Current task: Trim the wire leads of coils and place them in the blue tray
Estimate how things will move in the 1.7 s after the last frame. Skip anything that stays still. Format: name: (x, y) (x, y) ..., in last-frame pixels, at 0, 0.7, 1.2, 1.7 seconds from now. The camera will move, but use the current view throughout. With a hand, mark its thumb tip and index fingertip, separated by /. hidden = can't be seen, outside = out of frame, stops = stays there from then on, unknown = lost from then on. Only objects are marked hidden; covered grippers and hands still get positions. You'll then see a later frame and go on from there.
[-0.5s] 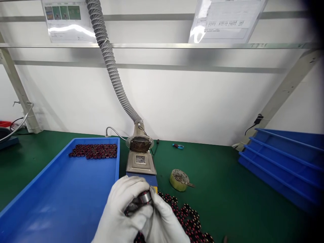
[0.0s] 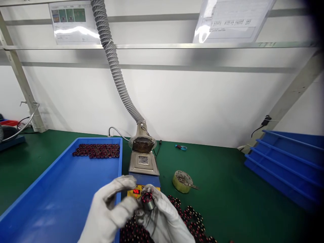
left hand: (134, 196)/(134, 188) (138, 202)/(142, 199) (150, 196)/(150, 182) (140, 193)/(136, 188)
right hand: (148, 193)/(144, 191) (148, 188)/(148, 190) (145, 213)/(150, 210) unknown

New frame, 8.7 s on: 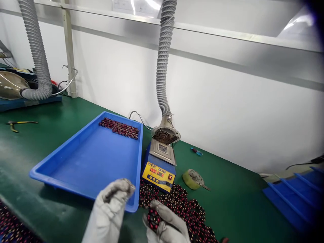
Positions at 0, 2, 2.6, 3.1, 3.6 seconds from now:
black toroidal coil with red and copper windings: hidden hidden (148, 203) (204, 187) (207, 188)

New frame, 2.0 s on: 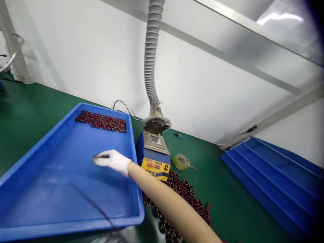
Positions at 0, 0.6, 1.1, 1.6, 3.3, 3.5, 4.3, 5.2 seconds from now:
black toroidal coil with red and copper windings: hidden (152, 205) (242, 198) (242, 197) (196, 174) (194, 175) (201, 178) (193, 181)
right hand: (94, 161)/(92, 159) (153, 206)/(151, 207) (261, 198)/(220, 177) (267, 201)/(245, 189) (191, 168)/(179, 166) (189, 173)/(180, 165) (201, 171)/(189, 166) (195, 175)/(183, 170)

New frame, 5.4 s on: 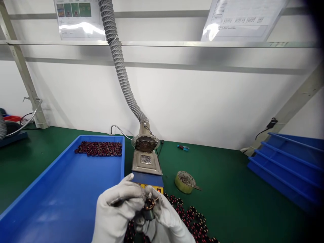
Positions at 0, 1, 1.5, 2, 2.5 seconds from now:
black toroidal coil with red and copper windings: (149, 208) (151, 207) (147, 198) (148, 202) (144, 207)
left hand: (132, 199)/(134, 196) (140, 205)/(144, 200) (150, 198)/(152, 186) (142, 192)/(138, 185) (142, 190)/(140, 185)
right hand: (144, 191)/(143, 194) (149, 199)/(152, 196) unknown

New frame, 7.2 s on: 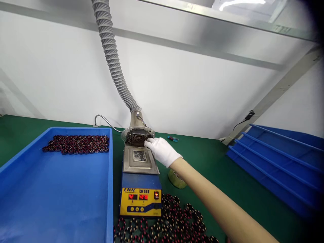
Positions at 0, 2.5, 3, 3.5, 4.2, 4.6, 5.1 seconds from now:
black toroidal coil with red and copper windings: (146, 143) (53, 167) hidden hidden hidden hidden hidden
right hand: (153, 148)/(145, 146) (43, 171)/(52, 163) outside/(48, 228) unknown

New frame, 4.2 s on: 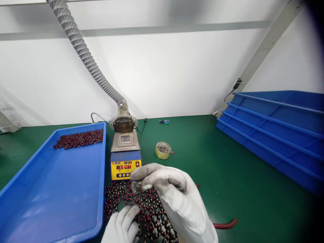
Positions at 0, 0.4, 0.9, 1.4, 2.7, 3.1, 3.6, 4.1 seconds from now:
black toroidal coil with red and copper windings: (138, 217) (133, 168) (131, 171) (122, 184) (116, 176) stops
left hand: (135, 224)/(136, 223) (123, 167)/(132, 161) unknown
right hand: (156, 182)/(144, 188) (138, 181)/(137, 157) (123, 176)/(129, 163) (121, 195)/(121, 177) (116, 168)/(118, 166) (118, 176)/(119, 168) (114, 166)/(117, 167) (116, 167)/(119, 166)

